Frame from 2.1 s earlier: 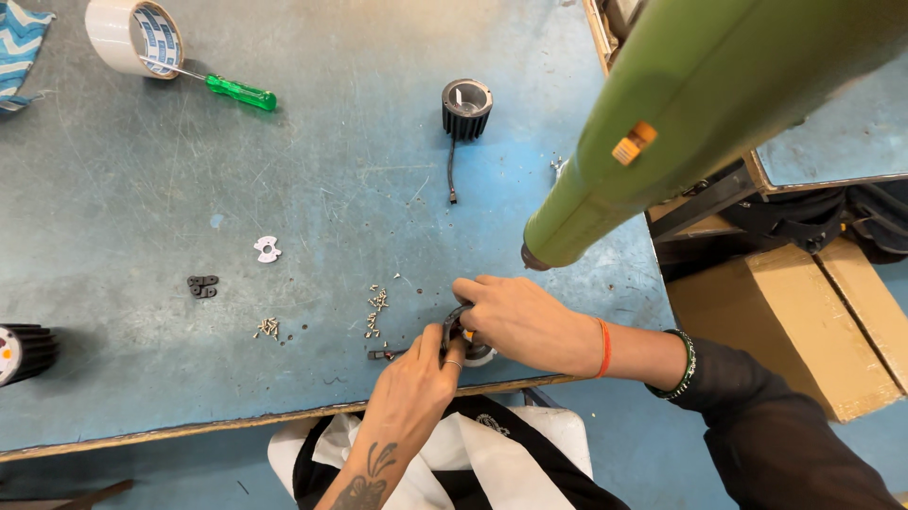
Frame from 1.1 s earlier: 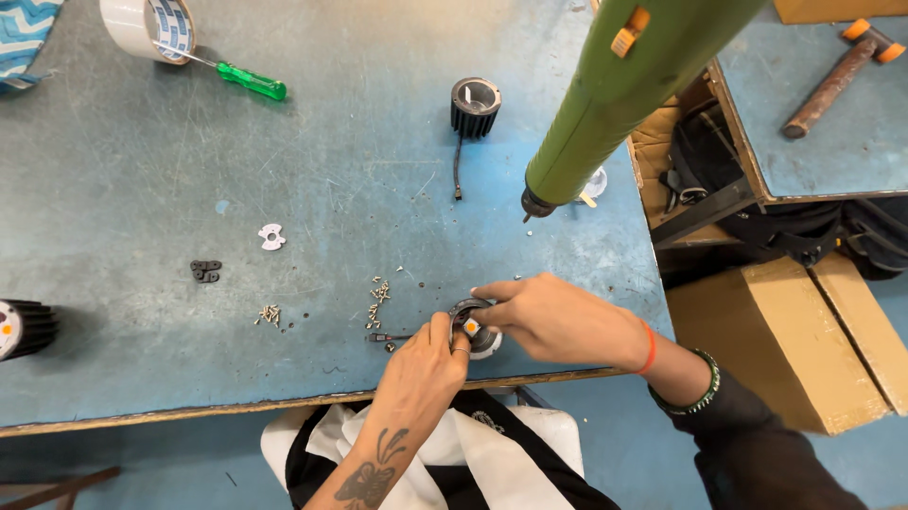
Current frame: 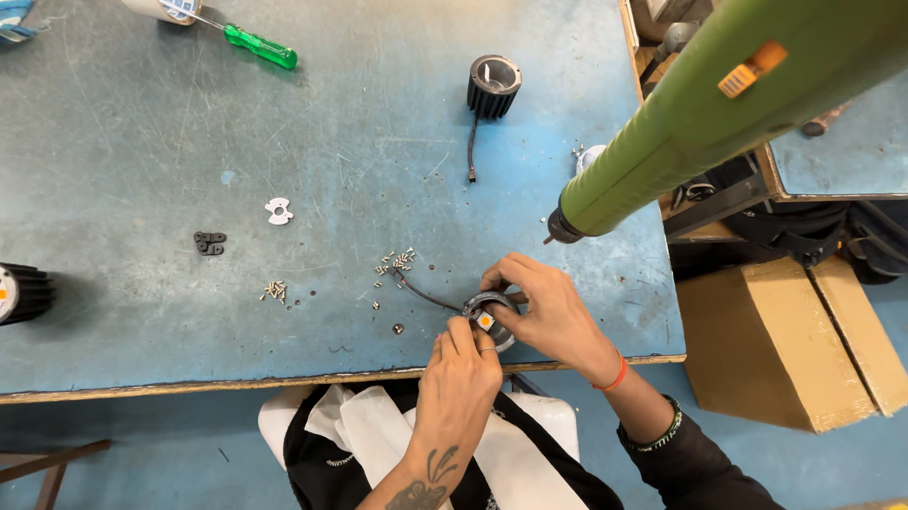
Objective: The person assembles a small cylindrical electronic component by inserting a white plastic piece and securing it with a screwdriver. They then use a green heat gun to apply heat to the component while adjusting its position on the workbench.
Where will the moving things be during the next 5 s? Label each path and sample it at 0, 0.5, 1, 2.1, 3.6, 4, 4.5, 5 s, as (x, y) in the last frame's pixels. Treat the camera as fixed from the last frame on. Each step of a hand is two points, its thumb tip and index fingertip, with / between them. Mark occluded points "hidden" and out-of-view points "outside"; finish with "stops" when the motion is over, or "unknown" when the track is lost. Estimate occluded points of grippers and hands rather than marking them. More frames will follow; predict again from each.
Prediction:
white plastic holder piece: (278, 211) (278, 211) (278, 211) (278, 211) (409, 214) (491, 325) (484, 321) (488, 318)
left hand: (467, 358)/(468, 330) (465, 359)/(468, 329) (467, 359)/(469, 328) (479, 342)/(474, 326) (462, 355)/(467, 324) (468, 358)/(468, 331) (485, 354)/(476, 325) (492, 358)/(482, 322)
right hand: (494, 306)/(489, 285) (490, 307)/(490, 287) (493, 308)/(498, 302) (305, 220)/(287, 201) (426, 224)/(418, 213) (522, 344)/(511, 322) (518, 343)/(499, 323) (524, 346)/(501, 319)

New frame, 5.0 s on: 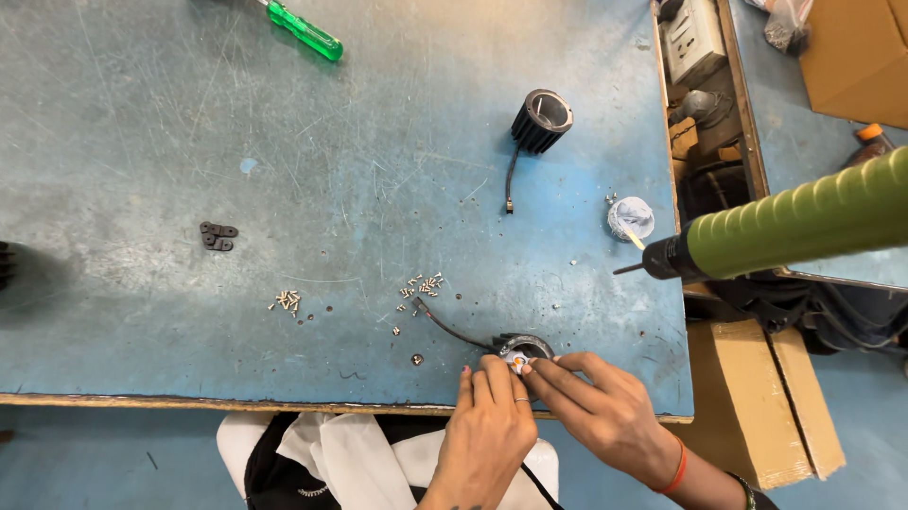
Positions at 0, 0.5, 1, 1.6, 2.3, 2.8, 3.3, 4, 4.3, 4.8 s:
black cylindrical LED housing with cable: (525, 360) (523, 357) (518, 360) (511, 367) (506, 371) (510, 371) (512, 371) (511, 372) (512, 371) (517, 368)
left hand: (503, 400)/(497, 361) (502, 401)/(497, 361) (497, 403)/(493, 366) (473, 408)/(482, 374) (465, 409)/(478, 373) (469, 410)/(484, 376) (471, 410)/(484, 375) (462, 408)/(481, 372) (470, 406)/(485, 372) (476, 411)/(496, 367)
right hand: (550, 396)/(532, 365) (549, 394)/(528, 370) (545, 382)/(513, 366) (523, 379)/(515, 361) (517, 382)/(525, 375) (519, 380)/(519, 370) (524, 371)/(502, 333) (526, 373)/(512, 339) (537, 426)/(531, 383) (544, 411)/(532, 384)

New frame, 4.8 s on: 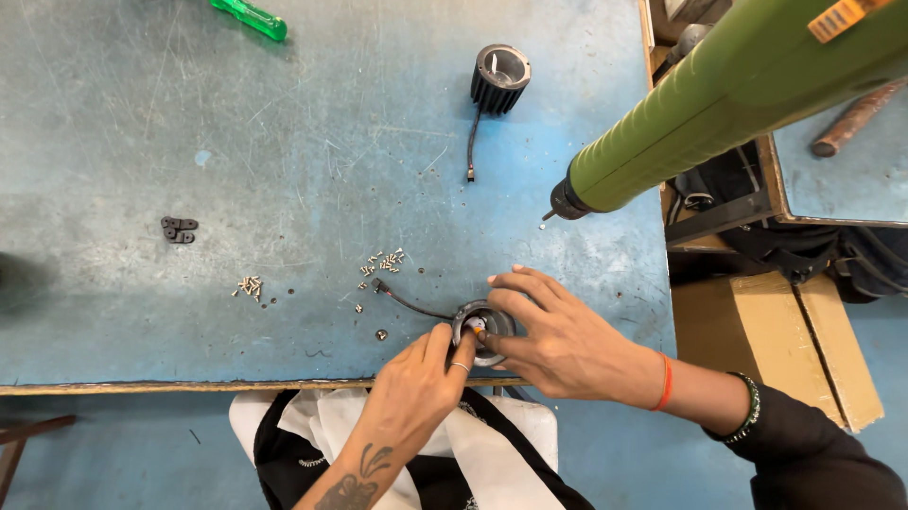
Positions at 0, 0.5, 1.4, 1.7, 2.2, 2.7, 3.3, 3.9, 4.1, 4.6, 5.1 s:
left hand: (445, 375)/(462, 331) (448, 375)/(459, 348) (445, 372)/(461, 342) (447, 365)/(461, 332) (448, 370)/(460, 338) (441, 374)/(455, 340) (434, 371)/(458, 336) (434, 368)/(453, 340) (438, 368)/(454, 339) (437, 361)/(452, 345) (433, 361)/(447, 345)
right hand: (508, 372)/(494, 346) (506, 377)/(494, 342) (488, 346)/(489, 329) (488, 342)/(494, 334) (487, 340)/(492, 330) (488, 336)/(477, 285) (483, 332)/(455, 303) (487, 349)/(487, 338) stops

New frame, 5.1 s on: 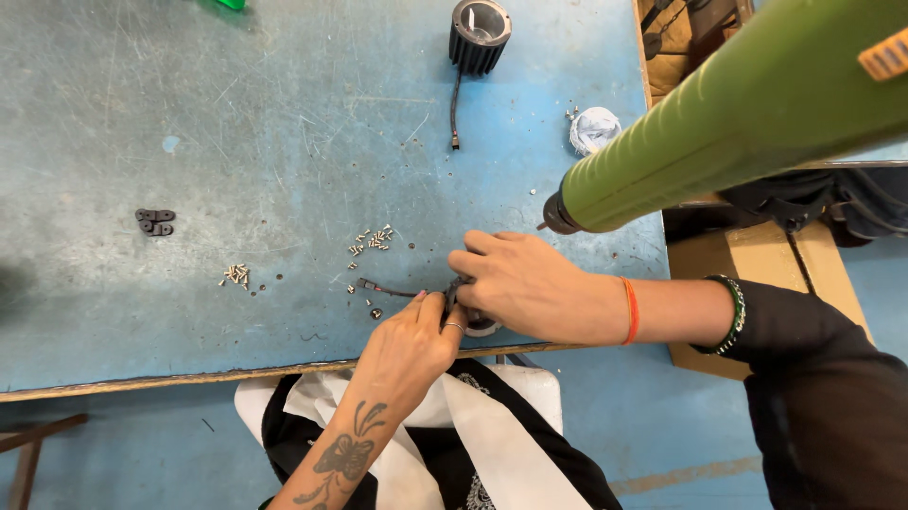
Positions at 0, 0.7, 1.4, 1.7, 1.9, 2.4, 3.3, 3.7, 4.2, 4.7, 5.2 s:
black cylindrical LED housing with cable: (472, 306) (478, 302) (475, 306) (477, 304) (478, 304) (482, 302) stops
left hand: (434, 331)/(448, 314) (437, 334)/(448, 317) (435, 335)/(449, 316) (437, 336)/(448, 317) (442, 334)/(450, 320) (443, 332)/(456, 309) (447, 333)/(463, 297) (446, 337)/(459, 305) (449, 329)/(460, 303) (450, 331)/(463, 301) (449, 330)/(458, 308)
right hand: (485, 312)/(485, 306) (501, 301)/(498, 306) (485, 312)/(486, 308) (483, 319)/(489, 310) (482, 314)/(490, 304) (485, 313)/(445, 261) (482, 297)/(441, 266) (478, 300)/(432, 255) (501, 343)/(495, 311) (500, 340)/(497, 310) (503, 334)/(492, 303)

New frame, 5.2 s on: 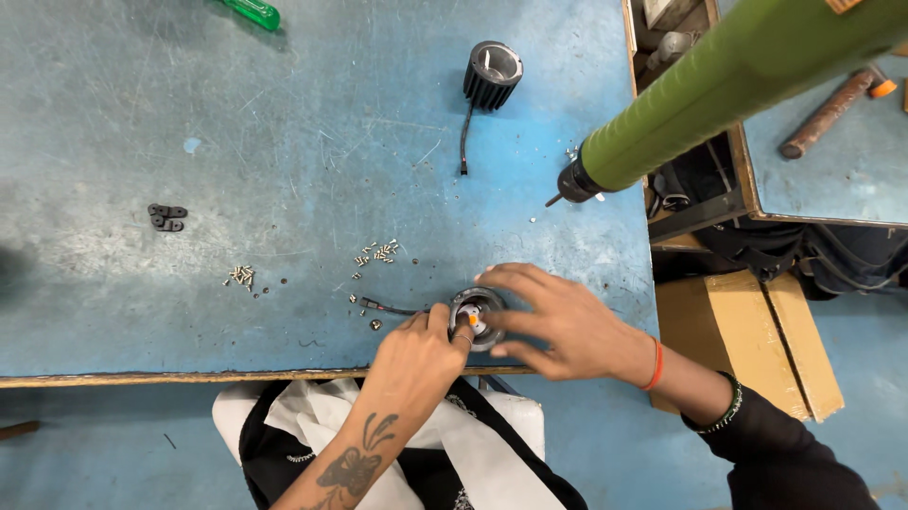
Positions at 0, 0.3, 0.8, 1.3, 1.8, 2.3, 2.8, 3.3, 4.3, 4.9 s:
left hand: (443, 349)/(453, 327) (443, 351)/(450, 331) (439, 358)/(457, 329) (436, 357)/(449, 333) (434, 356)/(452, 326) (433, 357)/(452, 328) (428, 367)/(452, 333) (425, 369)/(445, 337) (431, 361)/(447, 327) (432, 362)/(451, 329)
right hand: (498, 354)/(489, 323) (499, 368)/(494, 338) (499, 357)/(497, 329) (498, 363)/(497, 329) (487, 323)/(462, 252) (481, 329)/(451, 289) (478, 324)/(439, 286) (480, 313)/(443, 285) (500, 357)/(486, 326) (500, 352)/(486, 319)

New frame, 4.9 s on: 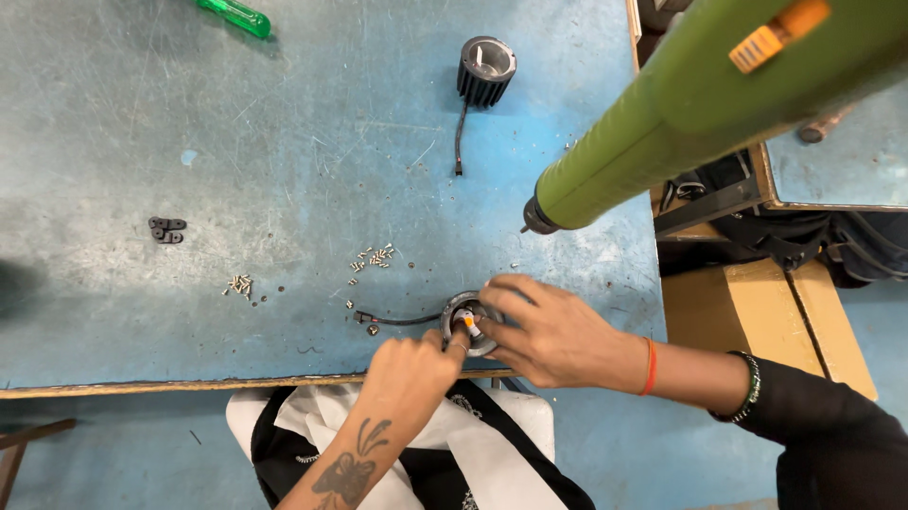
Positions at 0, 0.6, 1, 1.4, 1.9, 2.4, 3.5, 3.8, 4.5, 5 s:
left hand: (434, 363)/(453, 330) (429, 367)/(449, 329) (428, 368)/(448, 330) (431, 369)/(449, 331) (440, 361)/(453, 328) (448, 355)/(456, 335) (449, 371)/(460, 330) stops
right hand: (499, 354)/(484, 320) (502, 355)/(484, 330) (494, 355)/(485, 324) (496, 358)/(485, 326) (498, 356)/(487, 324) (494, 358)/(481, 310) (499, 354)/(485, 321) (504, 353)/(485, 323) (484, 323)/(466, 282) (482, 318)/(467, 292)

